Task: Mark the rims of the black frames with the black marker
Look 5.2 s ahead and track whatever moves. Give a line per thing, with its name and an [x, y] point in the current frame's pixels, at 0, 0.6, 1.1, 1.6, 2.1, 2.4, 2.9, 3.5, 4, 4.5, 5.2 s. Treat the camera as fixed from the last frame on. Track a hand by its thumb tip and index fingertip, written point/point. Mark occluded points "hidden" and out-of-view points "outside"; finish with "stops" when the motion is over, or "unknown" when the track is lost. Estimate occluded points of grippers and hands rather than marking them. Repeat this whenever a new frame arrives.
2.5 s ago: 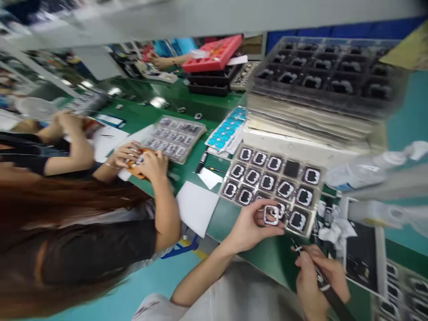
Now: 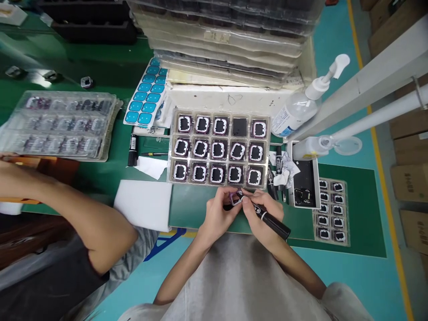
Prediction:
black marker: [267, 218] [265, 224] [263, 222] [265, 224] [265, 223] [264, 222] [269, 226] [267, 234] [266, 231] [266, 225] [271, 234]
right hand: [245, 198]/[246, 205] [244, 202]/[244, 211] [243, 200]/[243, 209] [244, 201]/[245, 209] [245, 200]/[244, 207] [244, 199]/[244, 206] [246, 204]/[248, 211] [244, 209]/[245, 217] [244, 208]/[244, 215] [244, 202]/[245, 211] [247, 210]/[249, 219]

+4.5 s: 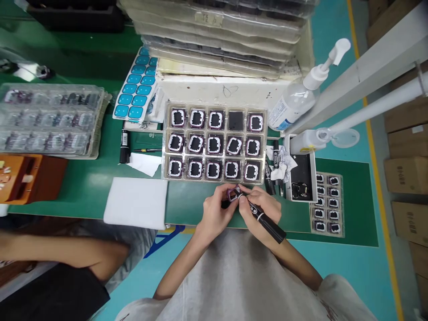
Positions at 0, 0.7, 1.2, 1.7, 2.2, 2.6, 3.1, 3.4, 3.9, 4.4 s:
black marker: [263, 219] [268, 228] [283, 224] [282, 226] [277, 225] [284, 227] [292, 220] [275, 219] [268, 220] [265, 216]
small square frame with white rim: [233, 194] [232, 195] [232, 195] [233, 130] [234, 127] [234, 124] stops
small square frame with white rim: [255, 122] [255, 122] [255, 122] [255, 122] [255, 122] [256, 132] [233, 191] [233, 195] [238, 193] [238, 192]
left hand: [236, 198]/[233, 187] [240, 201]/[233, 189] [246, 204]/[232, 187] [245, 139]/[238, 121] [257, 130]/[254, 120] [270, 137]/[256, 130] [248, 199]/[238, 179] [244, 202]/[235, 189] [242, 199]/[237, 186] [239, 198]/[238, 187]
right hand: [242, 197]/[243, 205] [244, 205]/[246, 213] [261, 206]/[268, 209] [262, 206]/[269, 214] [261, 205]/[266, 214] [266, 208]/[272, 216] [270, 200]/[276, 206] [253, 199]/[258, 204] [246, 200]/[249, 206] [245, 197]/[247, 203]

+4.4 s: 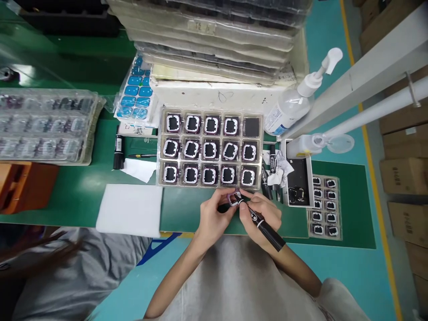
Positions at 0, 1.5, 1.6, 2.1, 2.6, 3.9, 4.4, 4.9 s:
black marker: [261, 224] [260, 224] [259, 225] [257, 226] [260, 225] [269, 239] [270, 242] [267, 238]
right hand: [242, 203]/[243, 211] [240, 202]/[241, 212] [240, 202]/[241, 213] [239, 204]/[240, 215] [240, 203]/[240, 212] [246, 217]/[250, 227] [248, 219]/[250, 227] [245, 215]/[247, 224]

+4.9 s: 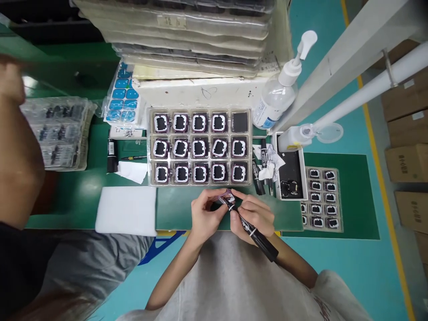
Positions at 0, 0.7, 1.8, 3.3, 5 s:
black marker: [253, 233] [255, 228] [261, 230] [271, 230] [264, 228]
small square frame with white rim: [227, 198] [227, 196] [228, 197] [239, 115] hidden
clear plastic tray of frames: [199, 147] [199, 147] [199, 147] [197, 147] outside
left hand: [230, 202]/[224, 193] [230, 201]/[227, 190] [233, 201]/[228, 190] [188, 190]/[193, 188] outside/[134, 4]
right hand: [233, 211]/[234, 220] [233, 204]/[234, 212] [239, 208]/[241, 217] [251, 209]/[256, 216] [248, 209]/[250, 214]

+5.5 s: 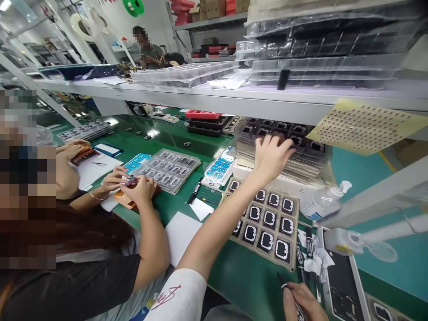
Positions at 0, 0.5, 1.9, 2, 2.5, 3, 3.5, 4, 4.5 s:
black marker: outside [299, 313] [281, 284] [285, 282] [318, 269] [309, 257] [282, 300] [280, 313] [262, 279]
small square frame with white rim: hidden hidden [226, 229] [231, 232] [274, 241] [275, 241] [221, 222] [224, 226] [231, 232]
left hand: [294, 147]/[291, 145] [288, 151]/[290, 146] [228, 228]/[220, 229] [239, 232]/[230, 227] [282, 252]/[274, 228] [276, 246]/[277, 231] [219, 226]/[217, 213] [223, 228]/[223, 221] [269, 281]/[269, 266]

